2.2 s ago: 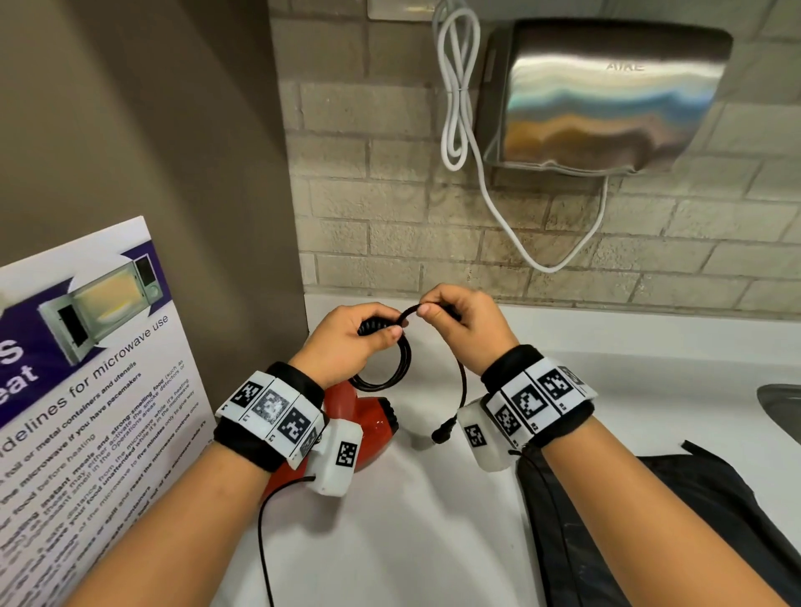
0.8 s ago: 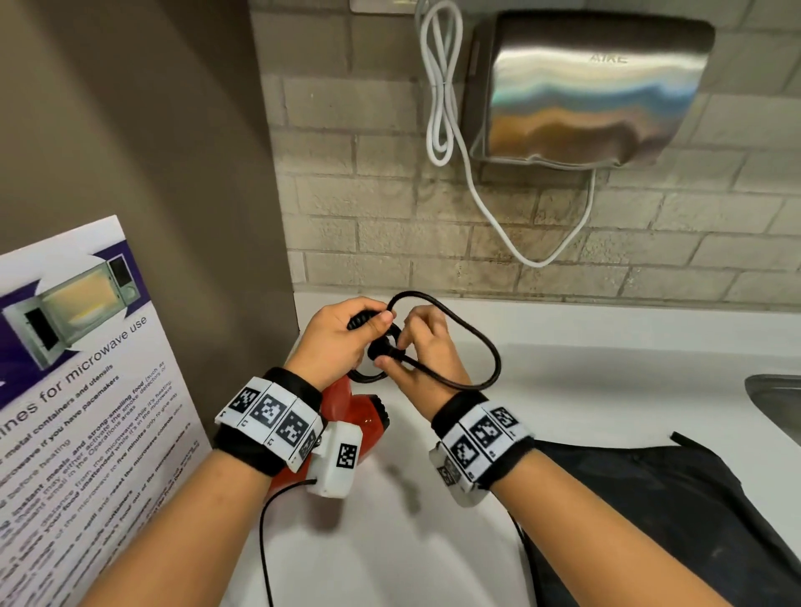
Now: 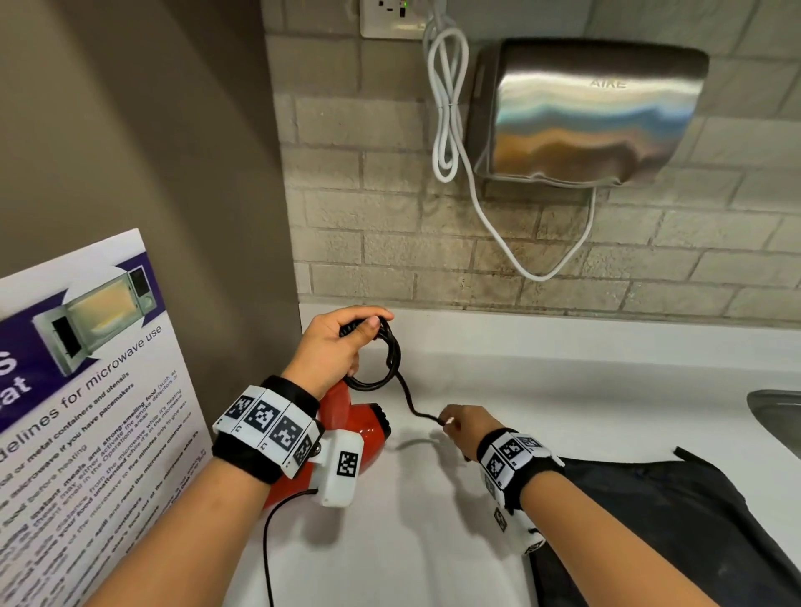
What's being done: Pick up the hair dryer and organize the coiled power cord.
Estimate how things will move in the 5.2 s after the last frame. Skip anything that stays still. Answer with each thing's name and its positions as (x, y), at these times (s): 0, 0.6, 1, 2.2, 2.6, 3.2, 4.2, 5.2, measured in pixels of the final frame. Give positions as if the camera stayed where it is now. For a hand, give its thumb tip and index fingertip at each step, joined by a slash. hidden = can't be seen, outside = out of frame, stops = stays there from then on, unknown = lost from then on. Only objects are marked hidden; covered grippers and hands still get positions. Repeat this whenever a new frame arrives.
left hand: (375, 317)/(392, 316) (384, 321)/(395, 318) (388, 344)/(392, 327) (399, 350)/(409, 338) (382, 320)/(385, 313) (376, 309)/(375, 305) (376, 309)/(390, 314) (391, 340)/(391, 319)
right hand: (446, 420)/(437, 427) (381, 350)/(398, 345) (372, 370)/(373, 344) (401, 313)/(397, 322) (439, 406)/(439, 412) (434, 351)/(435, 351) (440, 412)/(441, 434) (396, 360)/(394, 382)

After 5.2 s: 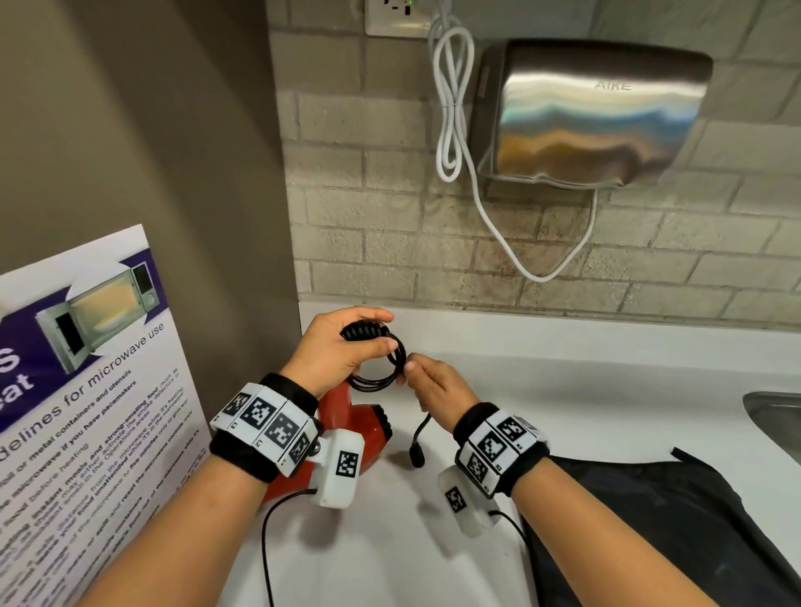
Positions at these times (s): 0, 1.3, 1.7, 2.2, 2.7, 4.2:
red hair dryer with black cord: (352, 426) (364, 425) (362, 420) (365, 420) stops
left hand: (394, 340)/(395, 318) (399, 326)/(401, 306) (396, 314)/(398, 295) (390, 309)/(396, 300) (395, 314)/(405, 295) (405, 328)/(410, 314)
right hand: (399, 359)/(397, 382) (446, 358)/(448, 368) (469, 382)/(466, 386) (415, 322)/(430, 322) (393, 342)/(393, 309) (426, 300)/(422, 306)

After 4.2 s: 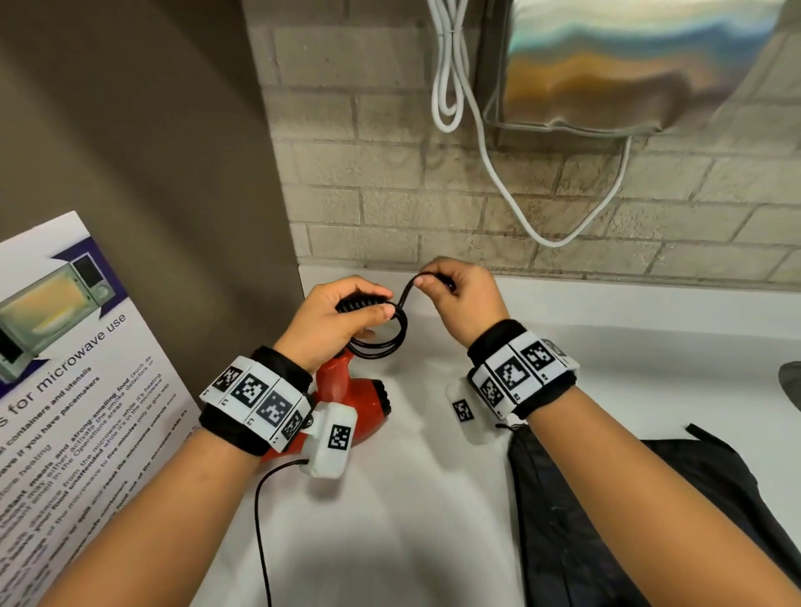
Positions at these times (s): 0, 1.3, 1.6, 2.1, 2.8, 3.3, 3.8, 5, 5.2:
left hand: (390, 309)/(393, 295) (385, 292)/(389, 277) (378, 285)/(385, 274) (391, 300)/(397, 267) (392, 302)/(401, 291) (380, 305)/(381, 291) (383, 299)/(382, 295) (382, 281)/(394, 270) (391, 290)/(405, 269)
right hand: (416, 276)/(412, 282) (450, 340)/(445, 341) (399, 315)/(402, 309) (387, 311)/(388, 279) (388, 305)/(376, 328) (403, 324)/(402, 339) (398, 265)/(404, 271) (386, 318)/(401, 306) (391, 305)/(398, 272)

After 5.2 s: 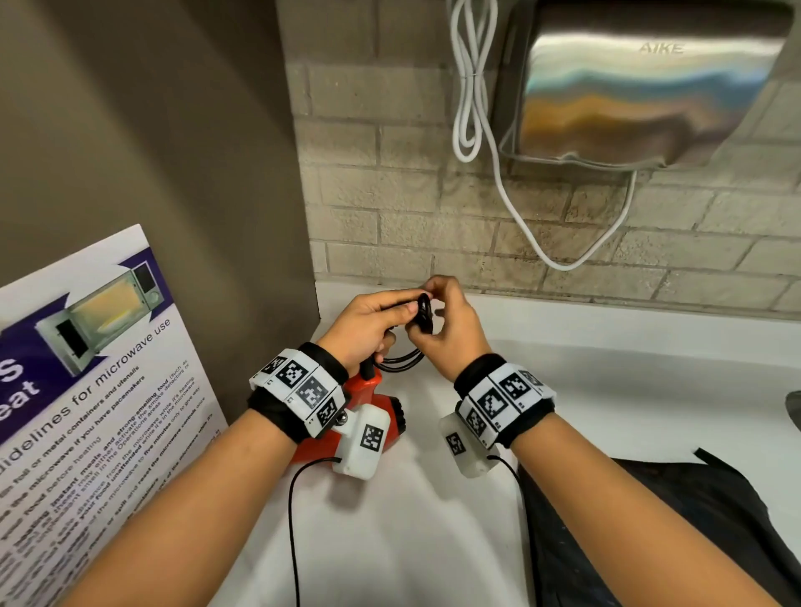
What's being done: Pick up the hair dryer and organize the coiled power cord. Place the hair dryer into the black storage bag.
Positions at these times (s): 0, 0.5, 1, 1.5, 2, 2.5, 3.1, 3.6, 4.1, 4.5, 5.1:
red hair dryer with black cord: (368, 405) (367, 406) (368, 409) (369, 411) (371, 407) (369, 410) (367, 408) (364, 408) (365, 413) (366, 420) (367, 431)
left hand: (412, 305)/(426, 286) (409, 300)/(420, 302) (422, 315)/(425, 304) (427, 318)/(435, 299) (421, 306)/(430, 294) (415, 299)/(426, 292) (421, 327)/(428, 302) (422, 318)/(429, 313) (419, 325)/(430, 317) stops
right hand: (411, 320)/(419, 289) (423, 337)/(419, 357) (440, 289)/(436, 291) (443, 282)/(440, 284) (433, 325)/(432, 324) (412, 328)/(434, 326) (417, 367)/(403, 342) (432, 329)/(419, 310) (435, 338)/(446, 303) (375, 457)/(364, 401) (361, 452)/(359, 419)

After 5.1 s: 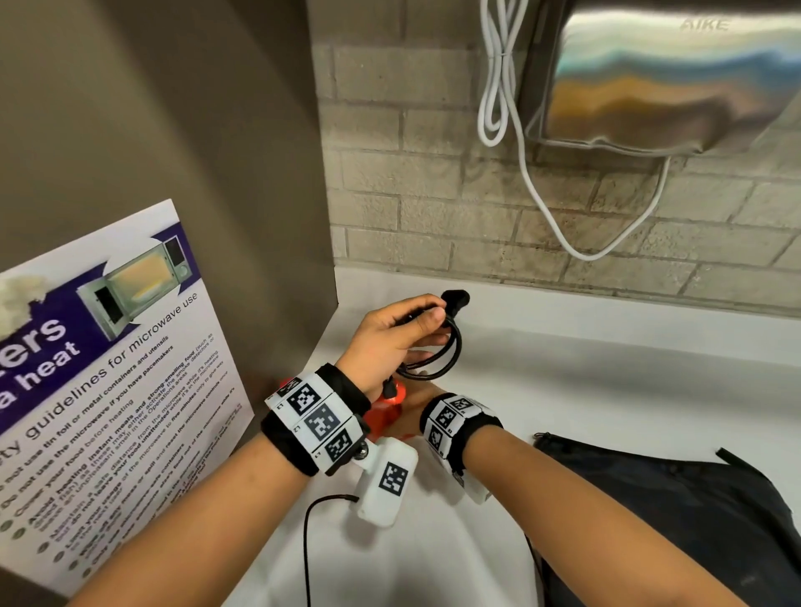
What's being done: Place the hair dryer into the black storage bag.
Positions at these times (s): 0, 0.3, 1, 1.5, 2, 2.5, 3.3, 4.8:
red hair dryer with black cord: (382, 411) (407, 398) (436, 404) (433, 419) (424, 423) (422, 421) (432, 424) (432, 424)
black fabric storage bag: (688, 519) (688, 519) (688, 519) (688, 519) (688, 519) (688, 519) (688, 519) outside
left hand: (441, 313)/(447, 304) (396, 310)/(396, 298) (338, 389)/(343, 389) (323, 441)/(348, 431) (333, 445)/(342, 434) (319, 451)/(332, 435) (463, 453)/(460, 429) (653, 483)/(638, 456)
right hand: (375, 433)/(374, 401) (412, 435)/(430, 377) (446, 447)/(453, 378) (436, 460)/(451, 390) (433, 469)/(446, 394) (421, 460)/(448, 393) (545, 456)/(544, 422) (737, 467)/(705, 456)

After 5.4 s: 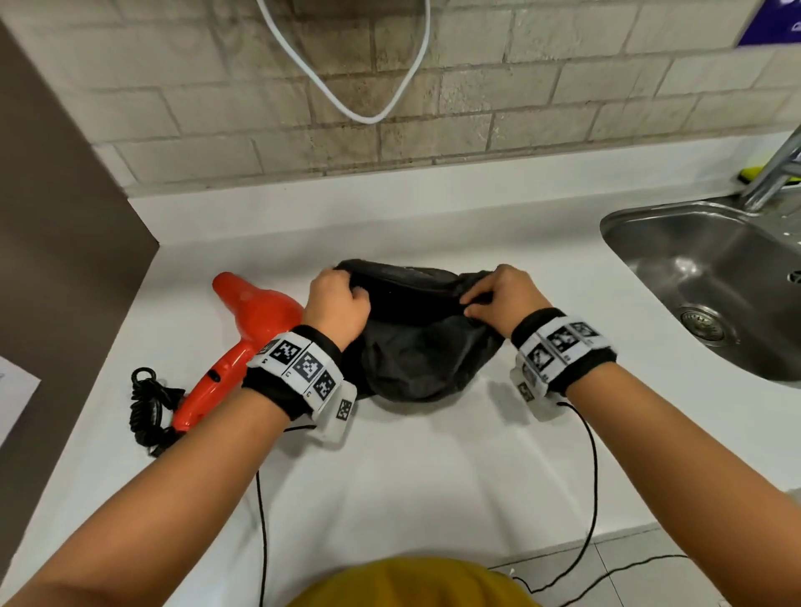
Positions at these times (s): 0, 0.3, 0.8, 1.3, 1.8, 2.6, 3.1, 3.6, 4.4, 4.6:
red hair dryer with black cord: (255, 328) (255, 328) (255, 328) (255, 328) (255, 328) (255, 328) (255, 328) (255, 328) (275, 316) (303, 300)
black fabric storage bag: (417, 332) (435, 329) (392, 375) (398, 391) (377, 395) (352, 440) (287, 412) outside outside outside
left hand: (360, 285)/(352, 287) (369, 351)/(407, 324) (350, 346)/(318, 326) (351, 446)/(374, 373) (326, 417)/(319, 355) (312, 476)/(310, 387) (258, 448)/(268, 357) (113, 368)/(58, 295) (107, 342)/(53, 293) (109, 335)/(53, 288)
right hand: (465, 303)/(461, 298) (505, 293)/(501, 273) (461, 334)/(439, 319) (467, 361)/(455, 330) (462, 346)/(456, 323) (445, 410)/(415, 364) (406, 326)/(373, 307) (307, 306)/(296, 306) (199, 356)/(239, 371) (233, 341)/(267, 352)

